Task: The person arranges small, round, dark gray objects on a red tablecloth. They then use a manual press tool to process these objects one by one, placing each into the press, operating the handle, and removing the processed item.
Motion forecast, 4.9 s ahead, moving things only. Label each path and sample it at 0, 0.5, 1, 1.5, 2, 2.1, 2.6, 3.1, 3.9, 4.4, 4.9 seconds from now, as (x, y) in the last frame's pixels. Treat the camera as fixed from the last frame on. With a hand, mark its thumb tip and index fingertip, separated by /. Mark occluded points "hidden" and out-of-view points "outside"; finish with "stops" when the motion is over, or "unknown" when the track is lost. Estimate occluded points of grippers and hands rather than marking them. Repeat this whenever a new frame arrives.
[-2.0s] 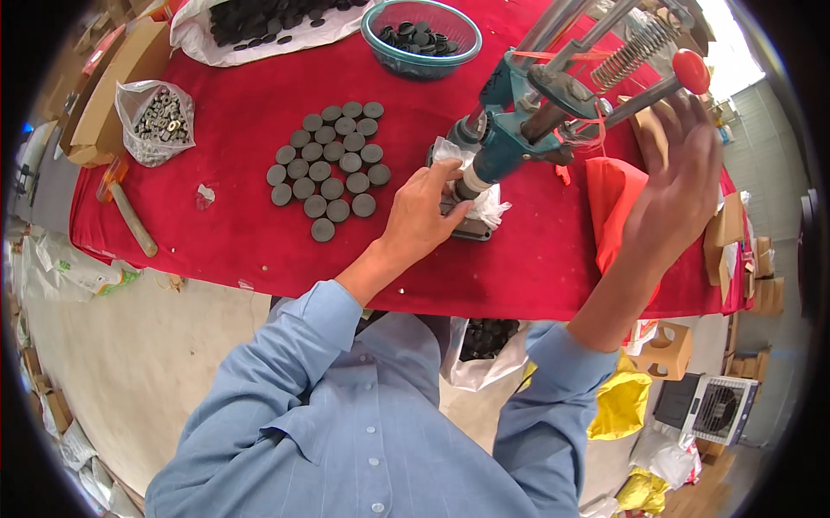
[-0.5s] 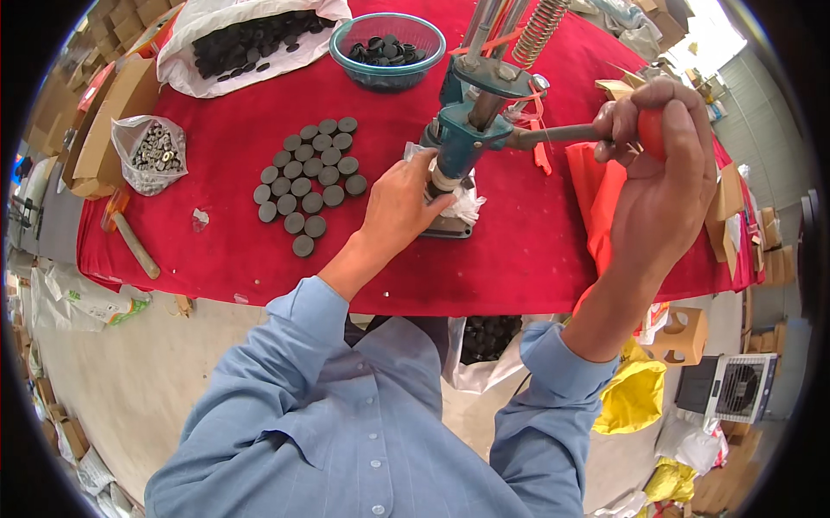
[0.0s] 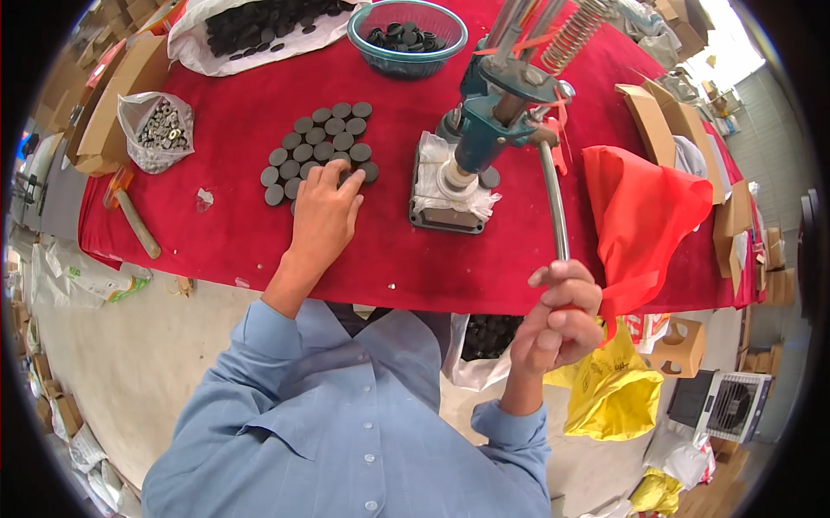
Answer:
press lever with red knob: (565, 324) (689, 160) (685, 89) (567, 325) (690, 120) (691, 119) (568, 318) (694, 175) (697, 151) (578, 318) (577, 321)
dark gray disc: (368, 171) (380, 174) (451, 179) (467, 181) (488, 183) (493, 184) (493, 184) (493, 184) hidden hidden hidden
dark gray disc: (349, 181) (349, 181) (349, 181) (354, 189) (451, 180) (453, 180) hidden hidden hidden hidden hidden
dark gray disc: (340, 159) (340, 159) (340, 159) (340, 159) (340, 159) (340, 159) (340, 168) (341, 177) (447, 177) hidden hidden
dark gray disc: (361, 153) (361, 153) (361, 153) (361, 153) (361, 153) (361, 153) (361, 151) (369, 177) (369, 177) (378, 193) (396, 191)
left hand: (361, 198)/(363, 174) (384, 188)/(376, 173) (465, 191)/(448, 147) (364, 204)/(370, 178) (465, 186)/(452, 138) (467, 186)/(454, 138) (358, 185)/(365, 160) (353, 188)/(346, 156) (462, 193)/(451, 142) (382, 205)/(380, 173) (395, 198)/(394, 175)
right hand: (549, 332)/(557, 312) (686, 138)/(674, 121) (678, 55)/(655, 47) (546, 328)/(568, 311) (673, 95)/(670, 80) (675, 89)/(671, 75) (543, 325)/(571, 307) (681, 144)/(679, 119) (688, 120)/(682, 101) (548, 323)/(579, 301) (550, 319)/(581, 304)

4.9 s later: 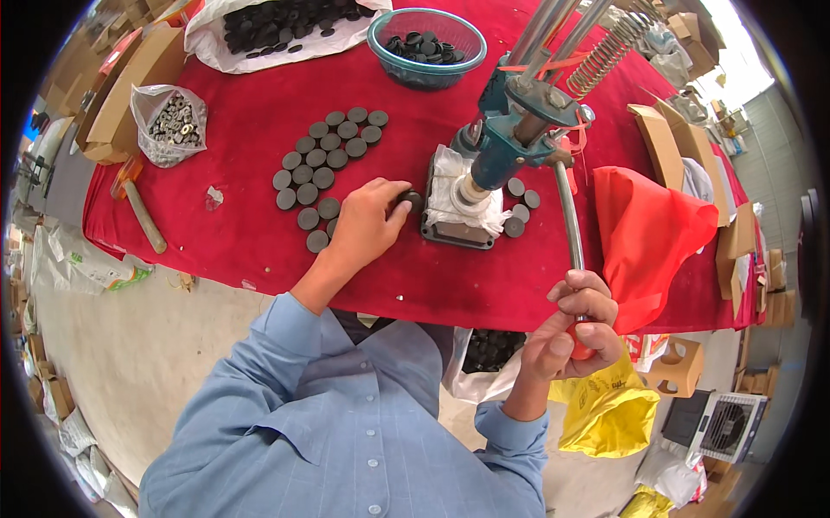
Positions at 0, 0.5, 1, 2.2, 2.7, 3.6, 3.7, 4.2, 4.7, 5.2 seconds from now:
press lever with red knob: (582, 341) (668, 278) (684, 252) (708, 181) (708, 144) (698, 218) (704, 182) (625, 324) (671, 272) (685, 240)
dark gray disc: (409, 202) (404, 197) (460, 194) hidden hidden hidden hidden hidden hidden hidden
dark gray disc: (333, 228) (333, 228) (333, 228) (418, 196) (468, 200) hidden hidden hidden hidden hidden
dark gray disc: (316, 241) (316, 241) (316, 241) hidden hidden (411, 209) (434, 201) hidden hidden hidden
dark gray disc: (307, 219) (307, 219) (307, 219) (307, 219) (307, 219) hidden hidden hidden (410, 206) (464, 196)
dark gray disc: (328, 207) (328, 207) (328, 207) (388, 160) stops
dark gray disc: (323, 177) (323, 177) (323, 177) (367, 151) stops
left hand: (407, 208)/(407, 185) (410, 213)/(410, 178) (464, 207)/(459, 163) (408, 211)/(416, 180) (467, 210)/(461, 160) (415, 219)/(405, 172) (436, 213)/(427, 165) (434, 210)/(432, 176) (412, 214)/(415, 185) (462, 201)/(457, 163)
right hand: (557, 338)/(587, 325) (655, 253)/(674, 234) (669, 222)/(683, 205) (686, 144)/(694, 132) (686, 110)/(683, 99) (689, 188)/(690, 166) (695, 152)/(690, 137) (601, 315)/(622, 296) (651, 240)/(667, 221) (671, 212)/(683, 194)

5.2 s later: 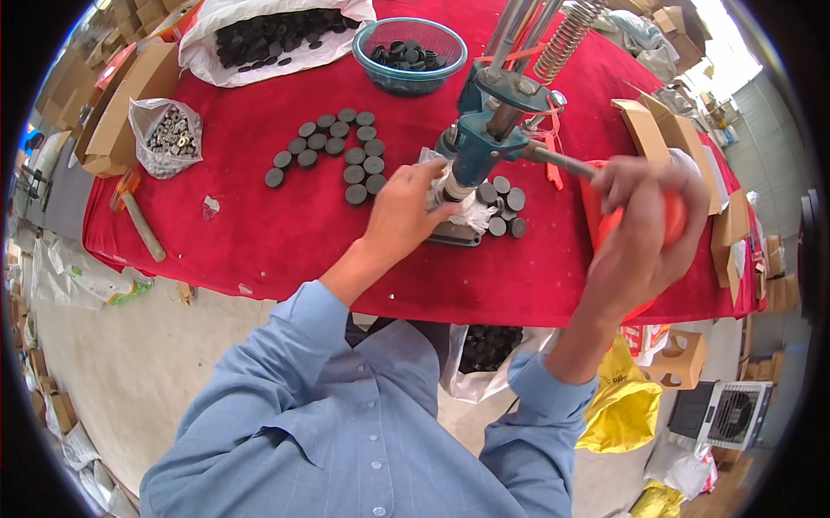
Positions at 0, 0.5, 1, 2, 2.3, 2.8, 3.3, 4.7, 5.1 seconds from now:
press lever with red knob: (661, 215) (605, 301) (677, 145) (603, 304) (677, 134) (676, 163) (600, 304) (600, 308) (582, 312)
dark gray disc: (355, 193) (362, 204) (445, 193) hidden hidden hidden hidden hidden hidden
dark gray disc: (376, 184) (376, 184) (376, 184) (369, 200) (427, 192) (445, 192) (443, 191) hidden hidden
left hand: (449, 201)/(442, 164) (371, 211)/(368, 189) (458, 207)/(442, 162) (375, 215)/(383, 185) (432, 207)/(431, 168) (461, 206)/(452, 156) (446, 206)/(440, 159) (405, 180)/(404, 149) (373, 189)/(378, 165)
right hand: (644, 189)/(655, 171) (581, 289)/(610, 270) (659, 108)/(652, 101) (575, 290)/(608, 274) (654, 97)/(651, 91) (659, 130)/(662, 117) (578, 301)/(597, 280) (592, 276)/(605, 263) (552, 309)/(577, 288)

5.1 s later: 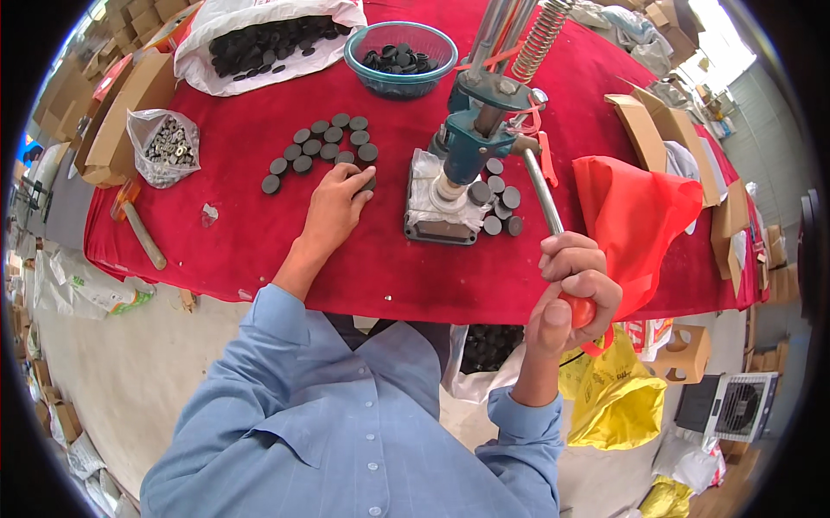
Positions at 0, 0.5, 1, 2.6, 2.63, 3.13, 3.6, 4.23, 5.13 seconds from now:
press lever with red knob: (576, 308) (625, 256) (663, 157) (656, 191) (644, 227) (578, 308) (627, 256) (551, 325) (664, 142)
dark gray disc: (366, 181) (427, 191) (443, 189) hidden hidden hidden hidden hidden hidden
dark gray disc: (367, 152) (367, 152) (367, 152) (441, 192) (441, 192) hidden hidden hidden hidden
dark gray disc: (345, 158) (345, 158) (345, 158) (345, 158) (345, 158) (338, 178) (424, 190) hidden hidden
dark gray disc: (359, 137) (359, 137) (359, 137) (359, 137) (359, 137) (359, 137) (359, 137) (392, 158) (442, 191)
dark gray disc: (329, 152) (329, 152) (329, 152) (329, 152) (329, 152) (329, 152) (329, 152) (325, 152) (337, 176)
left hand: (368, 194)/(372, 170) (436, 205)/(428, 158) (453, 200)/(444, 155) (445, 200)/(439, 164) (434, 196)/(427, 161) (344, 188)/(346, 165) (429, 205)/(423, 164) (384, 161)/(383, 139) (456, 207)/(444, 161)
right hand: (545, 306)/(570, 285) (607, 237)/(616, 216) (648, 127)/(641, 119) (643, 155)/(628, 153) (633, 196)/(622, 190) (554, 311)/(570, 280) (608, 235)/(608, 220) (533, 329)/(550, 304) (644, 103)/(628, 112)

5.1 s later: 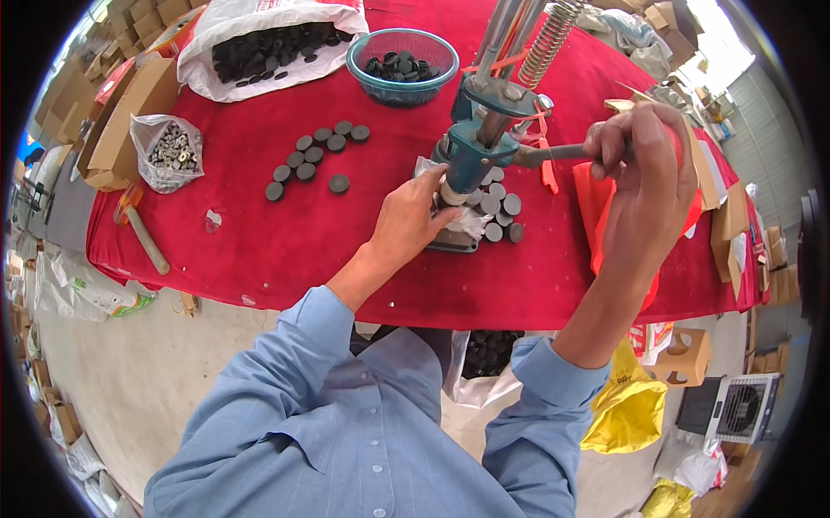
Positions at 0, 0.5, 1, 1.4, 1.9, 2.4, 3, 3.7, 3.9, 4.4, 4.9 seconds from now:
press lever with red knob: (659, 150) (562, 321) (656, 152) (624, 265) (579, 312) (656, 149) (556, 324) (655, 162) (622, 259) (569, 317) (655, 145)
dark gray disc: (338, 184) (330, 190) (439, 198) hidden hidden hidden hidden hidden hidden hidden hidden
dark gray disc: (359, 132) (359, 132) (359, 132) (359, 132) (373, 156) (442, 199) hidden hidden hidden hidden hidden
dark gray disc: (336, 142) (336, 142) (336, 142) (336, 142) (336, 142) (336, 142) (334, 144) (440, 198) hidden hidden hidden
dark gray disc: (342, 128) (342, 128) (342, 128) (342, 128) (342, 128) (342, 128) (342, 128) (342, 128) (342, 128) (358, 133) (431, 199)
left hand: (456, 214)/(444, 168) (343, 206)/(348, 182) (450, 209)/(441, 170) (412, 178)/(407, 143) (378, 167)/(382, 147) (456, 212)/(443, 162) (344, 154)/(344, 135) (455, 212)/(446, 169) (444, 203)/(436, 164) (363, 142)/(367, 123) (443, 210)/(437, 156)
right hand: (640, 113)/(624, 121) (538, 324)/(553, 295) (644, 116)/(624, 118) (607, 252)/(604, 238) (553, 309)/(567, 285) (638, 115)/(620, 125) (527, 321)/(545, 300) (631, 134)/(620, 139) (593, 251)/(596, 239) (541, 316)/(555, 291) (638, 111)/(614, 131)

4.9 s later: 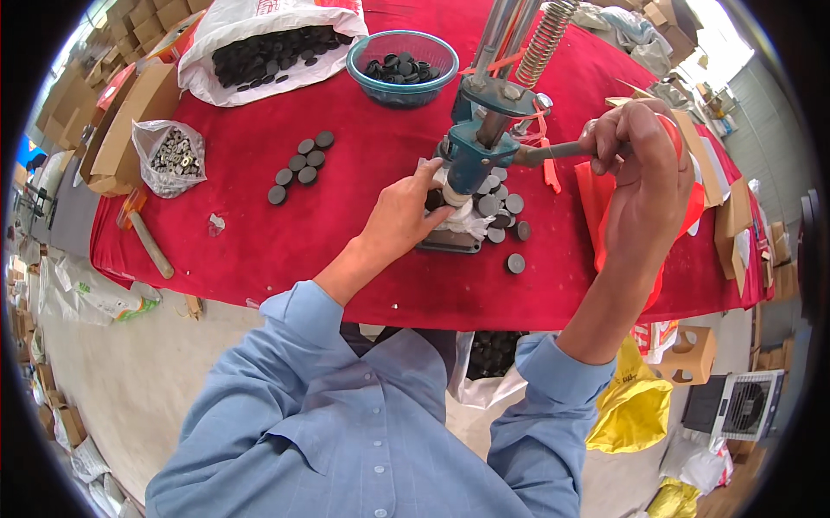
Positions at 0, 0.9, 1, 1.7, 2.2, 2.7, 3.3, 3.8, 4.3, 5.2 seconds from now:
press lever with red knob: (658, 142) (660, 139) (661, 141) (568, 322) (561, 326) (621, 272) (625, 264) (605, 288) (657, 169) (642, 225)
dark gray disc: (324, 139) (324, 139) (324, 139) hidden hidden (412, 195) hidden hidden hidden hidden
dark gray disc: (315, 158) (315, 158) (315, 158) (315, 158) (315, 158) (315, 158) (315, 158) (315, 158) (315, 158) (417, 207)
dark gray disc: (307, 175) (307, 175) (307, 175) (307, 175) (307, 175) (307, 175) (307, 175) (353, 224) (445, 200) hidden
left hand: (447, 211)/(441, 157) (444, 215)/(430, 170) (449, 217)/(439, 168) (358, 151)/(344, 117) (368, 172)/(370, 144) (418, 213)/(421, 173) (437, 209)/(430, 165) (364, 234)/(363, 212) (453, 213)/(446, 175) (428, 221)/(415, 174)
right hand: (640, 108)/(616, 129) (635, 105)/(613, 132) (635, 107)/(613, 135) (545, 319)/(558, 296) (534, 328)/(547, 306) (589, 261)/(591, 240) (598, 264)/(593, 240) (578, 288)/(580, 261) (634, 141)/(613, 150) (618, 213)/(606, 204)

